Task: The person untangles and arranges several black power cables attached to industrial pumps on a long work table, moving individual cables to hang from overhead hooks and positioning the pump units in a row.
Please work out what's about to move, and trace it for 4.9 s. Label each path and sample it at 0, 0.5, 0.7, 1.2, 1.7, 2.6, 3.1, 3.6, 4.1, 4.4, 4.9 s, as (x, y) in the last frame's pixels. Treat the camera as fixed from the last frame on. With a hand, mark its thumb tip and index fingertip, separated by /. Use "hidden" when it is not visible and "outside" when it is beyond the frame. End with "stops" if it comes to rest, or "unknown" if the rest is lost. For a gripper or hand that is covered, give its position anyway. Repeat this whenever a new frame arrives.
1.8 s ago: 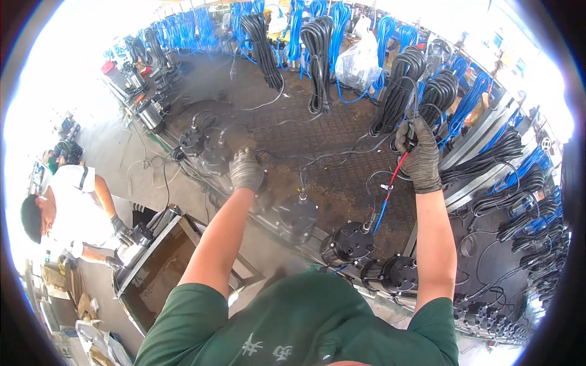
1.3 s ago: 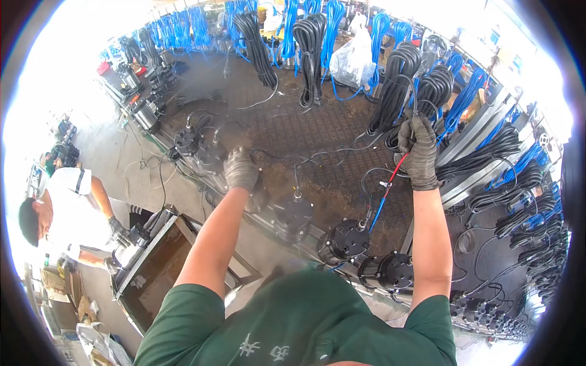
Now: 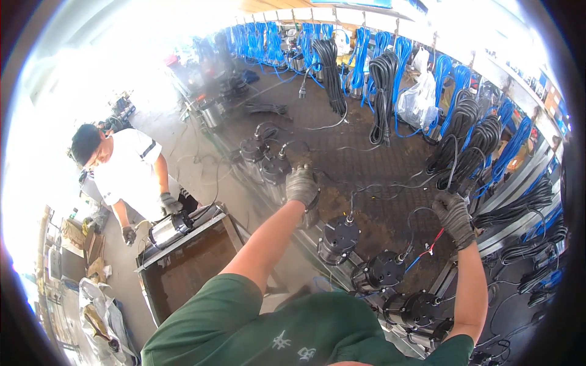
test connector with red and blue lead: (440, 233) (431, 231) (427, 230) (429, 228) (423, 226) (422, 227) (416, 231) (416, 236) (416, 233) (414, 233) (415, 241)
right hand: (435, 203)/(437, 203) (422, 204)/(426, 198) (421, 197)/(425, 195) (423, 195)/(425, 190) (423, 189)/(424, 186) (421, 191)/(424, 190) (417, 192)/(419, 191) (420, 201)/(420, 198) (419, 201)/(418, 196) stops

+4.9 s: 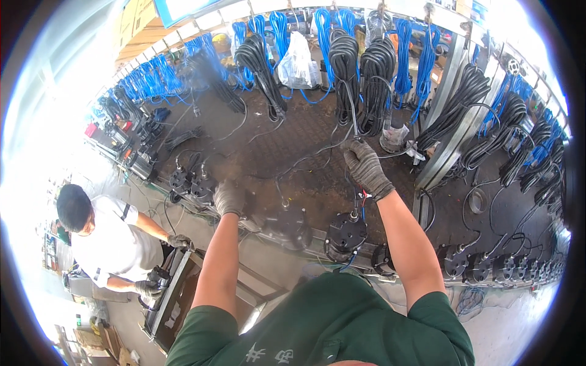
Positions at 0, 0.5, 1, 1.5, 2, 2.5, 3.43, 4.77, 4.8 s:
test connector with red and blue lead: (363, 193) (364, 194) (363, 195) (368, 179) (368, 172) (368, 178) (368, 185) (379, 157) (379, 158)
right hand: (347, 152)/(343, 147) (346, 153)/(342, 147) (344, 153)/(341, 147) (359, 139)/(360, 134) (355, 142)/(354, 144) (356, 143)/(357, 149) (355, 145)/(356, 145) (378, 112)/(371, 118) (373, 113)/(367, 119)

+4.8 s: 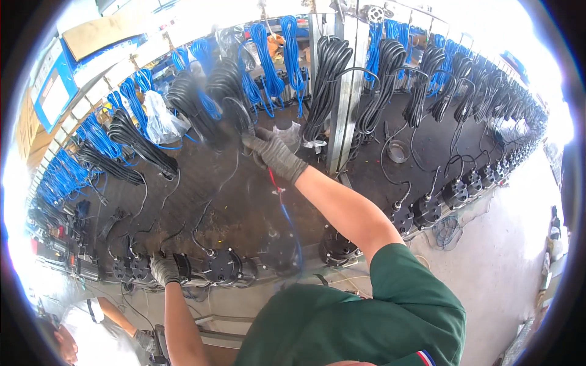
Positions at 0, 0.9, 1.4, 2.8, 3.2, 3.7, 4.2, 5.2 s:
test connector with red and blue lead: (270, 171) (281, 187) (292, 198) (293, 193) (309, 200) (302, 200) (296, 209) (284, 221)
left hand: (167, 249)/(160, 254) (167, 248)/(161, 253) (168, 248)/(163, 252) (250, 250)/(225, 232) (247, 256)/(233, 237) (247, 238)/(237, 230) (249, 250)/(231, 234) (226, 244)/(216, 226)
right hand: (245, 133)/(244, 140) (257, 149)/(254, 149) (250, 177)/(248, 158) (281, 173)/(278, 163) (291, 164)/(280, 157) (284, 161)/(283, 151) (280, 171)/(280, 162) (265, 186)/(263, 182)

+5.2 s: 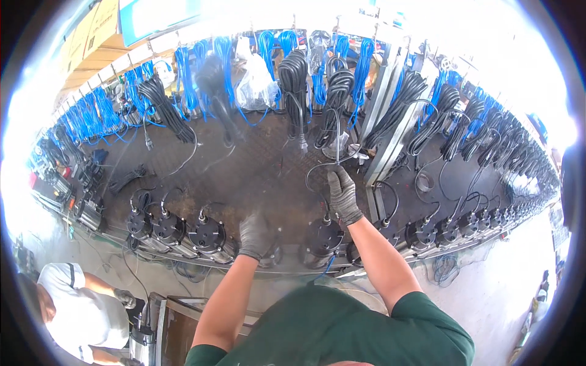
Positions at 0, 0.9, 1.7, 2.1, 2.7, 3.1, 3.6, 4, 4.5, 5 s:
test connector with red and blue lead: (336, 210) (346, 198) hidden hidden (330, 206) (335, 205) (341, 189) (350, 182) (349, 181) (350, 186)
left hand: (270, 222)/(265, 202) (278, 215)/(269, 202) (270, 213)/(263, 198) (270, 214)/(264, 198) (272, 214)/(265, 197) (278, 216)/(267, 201) (281, 212)/(273, 200) stops
right hand: (329, 175)/(325, 171) (341, 166)/(339, 165) (325, 172)/(327, 172) (324, 172)/(327, 170) (324, 172)/(325, 171) (334, 172)/(335, 168) (339, 165)/(340, 170) (344, 157)/(346, 159) (344, 160)/(341, 152) (348, 161)/(345, 152)

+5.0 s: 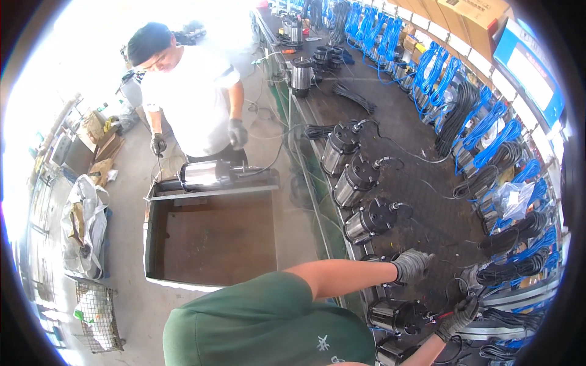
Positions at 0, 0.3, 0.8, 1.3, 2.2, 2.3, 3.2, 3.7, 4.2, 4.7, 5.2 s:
test connector with red and blue lead: (447, 314) (443, 315) (412, 362) hidden (481, 355) (486, 354) outside (474, 365) outside outside outside
left hand: (422, 272)/(427, 260) (422, 272)/(427, 261) (420, 266)/(429, 256) (413, 258)/(423, 248) (419, 308)/(424, 289) (419, 306)/(422, 288) (430, 310)/(427, 295) (425, 308)/(423, 295) (427, 308)/(423, 295) (427, 306)/(427, 293) (431, 308)/(441, 299)
right hand: (467, 302)/(474, 295) (473, 299)/(472, 296) (435, 351)/(437, 341) unknown

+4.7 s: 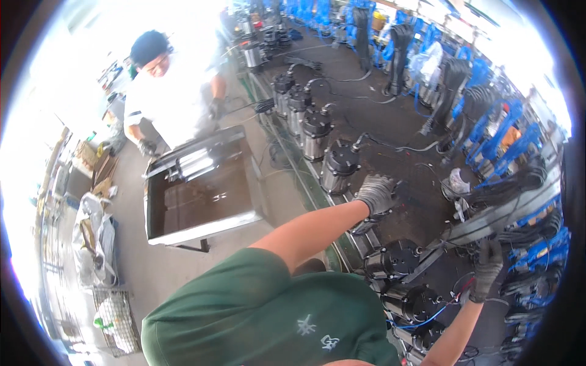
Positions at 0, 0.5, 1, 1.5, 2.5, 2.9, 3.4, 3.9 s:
test connector with red and blue lead: (468, 285) (452, 278) (465, 259) (462, 262) (455, 276) stops
left hand: (395, 195)/(392, 184) (393, 188)/(399, 175) (449, 340)/(469, 328) (447, 330)/(462, 320) (391, 197)/(398, 175) (392, 193)/(387, 186) (396, 190)/(390, 186) (390, 192)/(386, 187)
right hand: (485, 243)/(486, 243) (462, 245)/(466, 240) (457, 248)/(465, 238) (457, 242)/(461, 237) (462, 246)/(465, 242) (467, 248)/(468, 244) (466, 254)/(468, 252) (466, 247)/(468, 245)

